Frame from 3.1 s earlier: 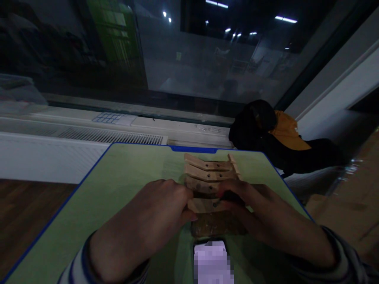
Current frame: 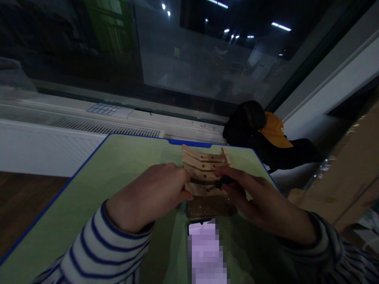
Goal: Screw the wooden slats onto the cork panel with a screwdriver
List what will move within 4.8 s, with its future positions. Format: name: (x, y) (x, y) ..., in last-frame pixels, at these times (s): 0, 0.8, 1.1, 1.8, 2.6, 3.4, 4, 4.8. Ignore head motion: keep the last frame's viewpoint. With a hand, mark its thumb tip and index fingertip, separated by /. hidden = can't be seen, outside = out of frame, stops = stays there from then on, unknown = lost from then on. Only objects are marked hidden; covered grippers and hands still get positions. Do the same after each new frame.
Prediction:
left hand: (195, 193)/(193, 190) (195, 195)/(194, 191) (194, 195)/(192, 190) (193, 194)/(192, 189) (195, 195)/(194, 190) (193, 196)/(191, 194) (190, 195)/(193, 177) (181, 197)/(195, 172)
right hand: (227, 190)/(216, 171) (225, 189)/(212, 171) (220, 188)/(220, 173) (226, 185)/(218, 171) (220, 189)/(213, 177) (221, 186)/(211, 175) (227, 182)/(212, 162) (232, 188)/(216, 161)

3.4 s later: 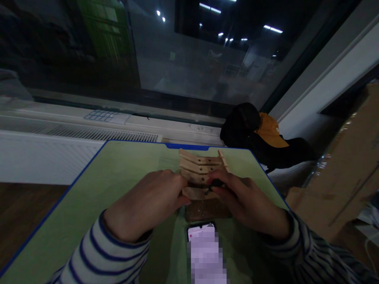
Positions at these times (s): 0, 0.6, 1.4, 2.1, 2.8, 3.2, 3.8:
left hand: (191, 200)/(189, 198) (188, 199)/(191, 180) (179, 201)/(192, 175) unknown
right hand: (218, 189)/(208, 178) (223, 185)/(208, 166) (228, 191)/(212, 165) (230, 192)/(213, 166) (227, 194)/(213, 174) (224, 191)/(209, 177) (217, 195)/(207, 183)

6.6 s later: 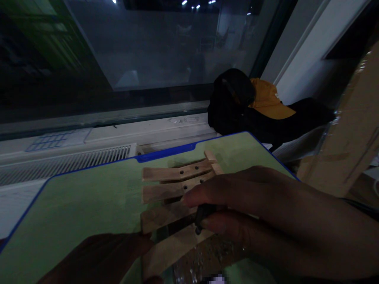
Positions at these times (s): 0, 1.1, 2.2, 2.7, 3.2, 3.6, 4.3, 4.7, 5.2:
small black screwdriver: (204, 214) (199, 254) (197, 237) (199, 233) (204, 244) (204, 248) (200, 253) (197, 255) (196, 256)
right hand: (214, 230)/(183, 207) (214, 273)/(176, 247) (206, 247)/(181, 236) (201, 253)/(196, 238) (218, 263)/(188, 238) (221, 269)/(186, 248) (197, 261)/(189, 239) (210, 276)/(160, 257) (199, 268)/(183, 248)

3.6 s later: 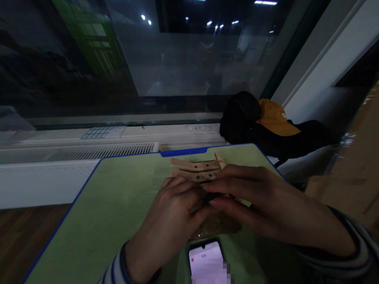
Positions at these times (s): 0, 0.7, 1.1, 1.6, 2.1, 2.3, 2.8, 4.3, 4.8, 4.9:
small black screwdriver: (210, 196) (208, 196) (207, 196) (206, 198) (205, 200) (209, 202) (206, 205) hidden hidden hidden
left hand: (215, 207)/(212, 200) (208, 205)/(213, 202) (210, 206)/(214, 203) (208, 206)/(216, 201) (179, 199)/(183, 193) (171, 204)/(170, 207) (179, 215)/(184, 216) unknown
right hand: (218, 207)/(201, 194) (206, 204)/(201, 198) (212, 207)/(190, 192) (206, 207)/(198, 199) (214, 204)/(192, 198) (219, 206)/(200, 201) (213, 207)/(193, 200) unknown

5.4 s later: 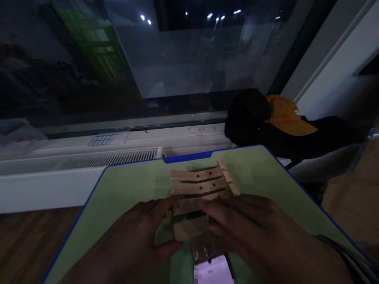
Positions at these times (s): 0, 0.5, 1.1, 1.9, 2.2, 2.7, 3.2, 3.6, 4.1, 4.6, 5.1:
small black screwdriver: hidden (213, 213) (207, 203) (208, 208) (206, 217) (210, 220) (206, 219) (211, 216) (213, 219) (212, 220) hidden
left hand: (173, 239)/(182, 204) (184, 233)/(190, 201) (184, 232)/(190, 199) (185, 231)/(190, 196) (184, 230)/(188, 199) (183, 229)/(189, 197) (184, 230)/(187, 198) (184, 227)/(187, 197) (206, 227)/(210, 215) (214, 217)/(216, 213) (214, 220)/(218, 215)
right hand: (217, 231)/(199, 211) (214, 216)/(193, 194) (207, 210)/(194, 193) (212, 212)/(194, 198) (206, 223)/(192, 209) (211, 227)/(192, 212) (208, 224)/(189, 209) (214, 224)/(193, 201) (222, 225)/(196, 208) (222, 223)/(199, 210) (220, 221)/(203, 212)

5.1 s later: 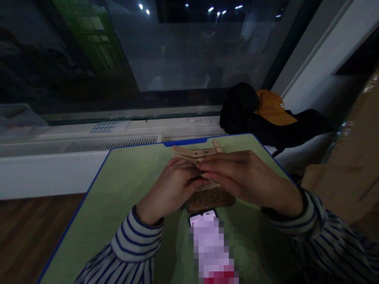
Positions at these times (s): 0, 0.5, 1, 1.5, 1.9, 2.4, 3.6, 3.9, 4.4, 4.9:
small black screwdriver: hidden hidden hidden hidden (207, 172) (211, 166) (212, 174) (209, 172) (216, 176) (212, 178)
left hand: (207, 182)/(209, 179) (208, 179)/(203, 179) (203, 182)/(204, 183) (201, 182)/(201, 178) (167, 187)/(163, 178) (191, 197)/(187, 185) (184, 193)/(172, 171) (183, 190)/(174, 169) (177, 147)/(172, 142) (183, 184)/(169, 167)
right hand: (211, 175)/(198, 170) (207, 173)/(194, 161) (201, 178)/(195, 173) (200, 175)/(191, 168) (210, 176)/(196, 168) (221, 166)/(204, 159) (224, 185)/(204, 169) (223, 186)/(204, 172) (223, 183)/(203, 177) (219, 183)/(205, 181)

